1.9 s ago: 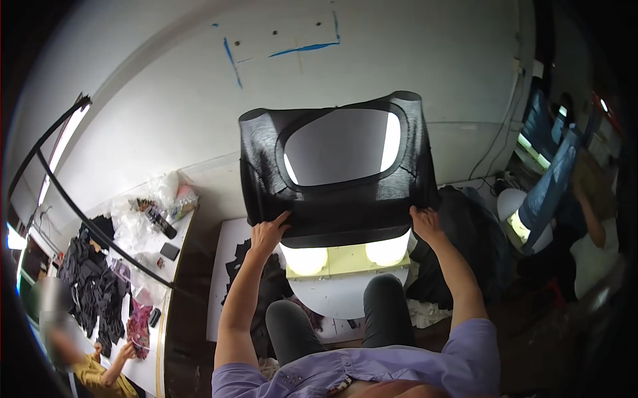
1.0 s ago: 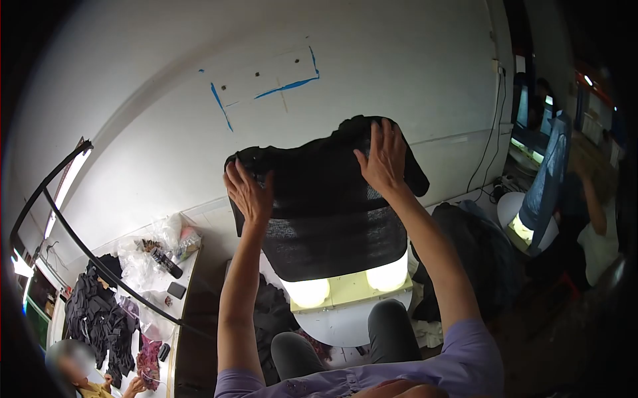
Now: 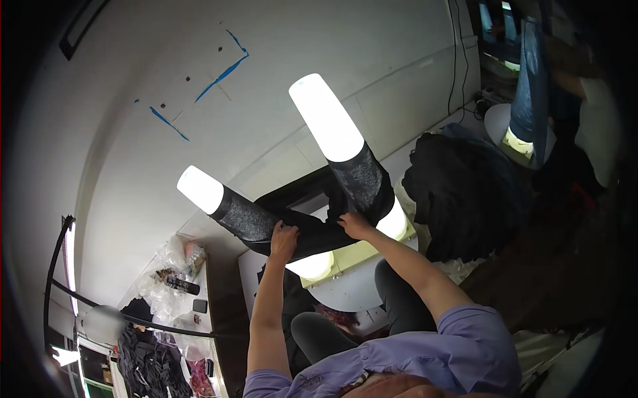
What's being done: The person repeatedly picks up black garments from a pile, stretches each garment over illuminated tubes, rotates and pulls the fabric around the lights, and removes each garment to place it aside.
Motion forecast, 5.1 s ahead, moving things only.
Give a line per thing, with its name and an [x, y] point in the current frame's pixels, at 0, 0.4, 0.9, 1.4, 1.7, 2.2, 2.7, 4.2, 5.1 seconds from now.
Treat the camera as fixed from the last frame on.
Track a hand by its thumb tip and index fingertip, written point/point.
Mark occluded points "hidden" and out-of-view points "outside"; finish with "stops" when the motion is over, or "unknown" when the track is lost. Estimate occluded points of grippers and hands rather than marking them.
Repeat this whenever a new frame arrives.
black knit top: [317, 227] [321, 230] [323, 225] [327, 225] [316, 237] [303, 254] [301, 242] [287, 226] [279, 197]
rotating stand with two light tubes: [354, 254] [354, 254] [354, 254] [354, 254] [353, 260] [346, 267] [334, 271] [351, 256] [351, 256]
left hand: [297, 233]/[296, 232] [310, 236]/[304, 239] [302, 235]/[293, 237] [332, 250]/[322, 255] [356, 276]/[343, 265] [339, 295]/[313, 279] [368, 287]/[363, 268] [186, 211]/[183, 213] [238, 241]/[227, 235]
right hand: [337, 222]/[340, 221] [340, 239]/[339, 235] [357, 219]/[365, 188] [367, 192]/[365, 164] [353, 204]/[346, 190] [321, 238]/[324, 203] [327, 227]/[359, 172] [341, 93]/[345, 88] [361, 165]/[355, 153]

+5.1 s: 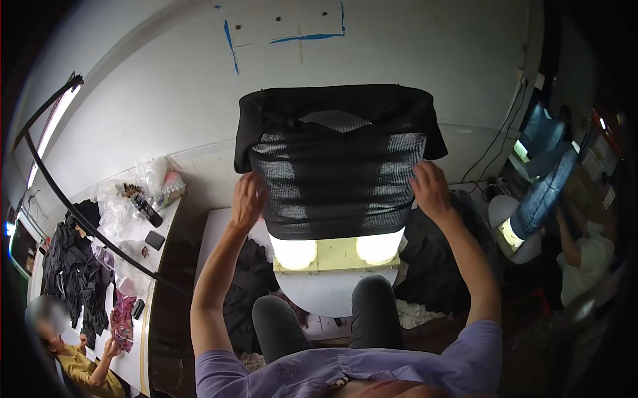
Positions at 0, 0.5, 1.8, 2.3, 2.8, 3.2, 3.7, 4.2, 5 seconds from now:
black knit top: [337, 164] [339, 170] [335, 177] [333, 171] [334, 172] [333, 173] [335, 171] [337, 175] [342, 142]
left hand: [263, 186]/[256, 175] [284, 182]/[284, 179] [274, 223]/[286, 218] [275, 225]/[286, 218] [261, 222]/[274, 199] [252, 209]/[237, 177] [252, 207]/[239, 177] [261, 216]/[250, 179] [225, 103]/[232, 67]
right hand: [416, 175]/[419, 164] [405, 180]/[405, 179] [410, 213]/[395, 211] [410, 210]/[392, 207] [416, 211]/[396, 203] [414, 210]/[402, 193] [418, 211]/[408, 194] [418, 210]/[411, 195] [439, 102]/[432, 88]

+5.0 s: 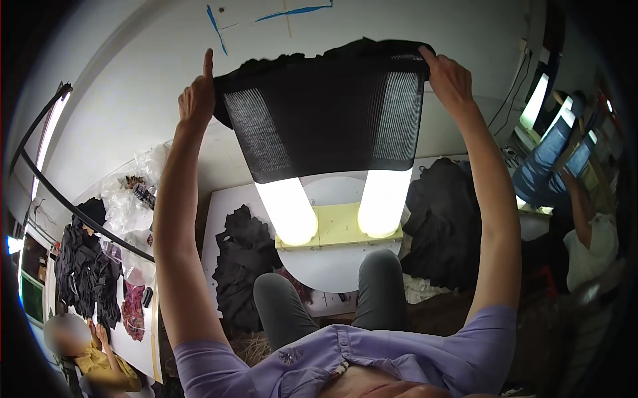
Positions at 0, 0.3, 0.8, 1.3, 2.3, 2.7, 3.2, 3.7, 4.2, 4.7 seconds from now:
black knit top: [327, 114] [325, 110] [332, 109] [332, 112] [318, 123] [317, 122] [325, 124] [337, 130] [318, 136] [421, 7]
left hand: [205, 87]/[206, 51] [215, 87]/[205, 60] [318, 172]/[318, 172] [232, 165]/[233, 163] [390, 190]/[381, 195] [354, 203]/[353, 207] [324, 214]/[320, 223] [317, 236]/[315, 237] [322, 232]/[321, 235] [288, 268]/[283, 268]
right hand: [434, 68]/[425, 53] [396, 60]/[391, 52] [385, 60]/[395, 51] [388, 66]/[395, 52] [388, 64]/[402, 51] [387, 56]/[396, 50] [438, 118]/[442, 121] [358, 148]/[367, 140] [353, 96]/[341, 76] [540, 46]/[534, 31]

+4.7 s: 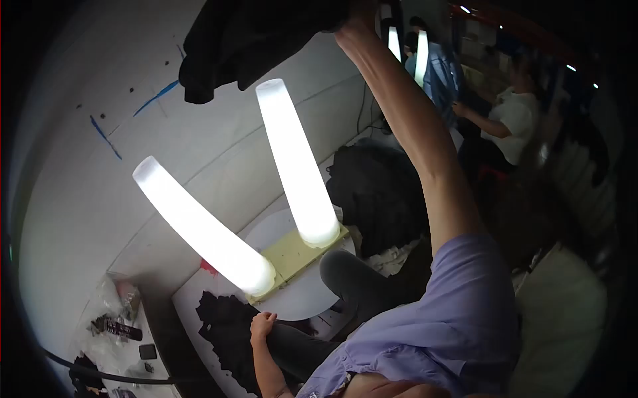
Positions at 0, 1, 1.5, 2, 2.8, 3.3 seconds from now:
right hand: [362, 11]/[353, 3] [557, 189]/[562, 191] [354, 292]/[351, 292] [360, 256]/[371, 246] [353, 280]/[383, 256] [390, 315]/[440, 300]

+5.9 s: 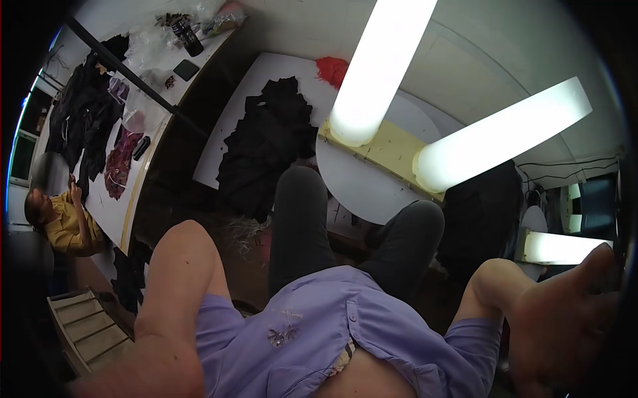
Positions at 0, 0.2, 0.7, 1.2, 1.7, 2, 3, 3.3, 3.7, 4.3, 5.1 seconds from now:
black knit top: hidden hidden [259, 133] [262, 126] [228, 100] [191, 33] [377, 77] [452, 91] [549, 117] [419, 246] [414, 242]

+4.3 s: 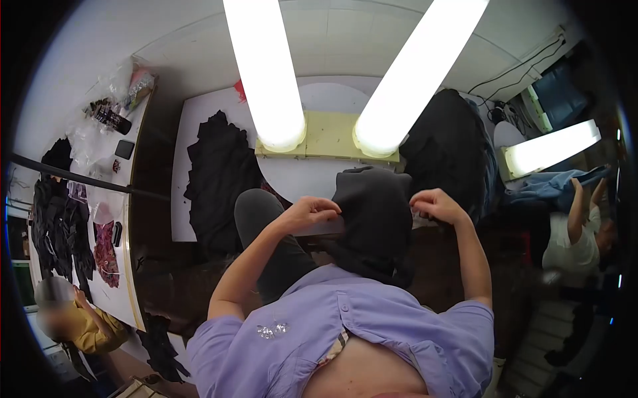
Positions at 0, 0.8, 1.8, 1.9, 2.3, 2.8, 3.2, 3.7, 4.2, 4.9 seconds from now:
black knit top: [373, 219] [381, 214] [381, 178] [384, 191] [404, 199] [353, 87] [443, 45] outside [348, 22] outside
left hand: [335, 218]/[339, 216] [326, 217]/[328, 216] [369, 120]/[366, 94] [398, 123]/[392, 86] [380, 130]/[383, 130] unknown
right hand: [417, 205]/[414, 207] [368, 173]/[367, 174] [390, 103]/[400, 106] [389, 107]/[398, 107] [435, 111]/[453, 100] [505, 146]/[493, 134] unknown

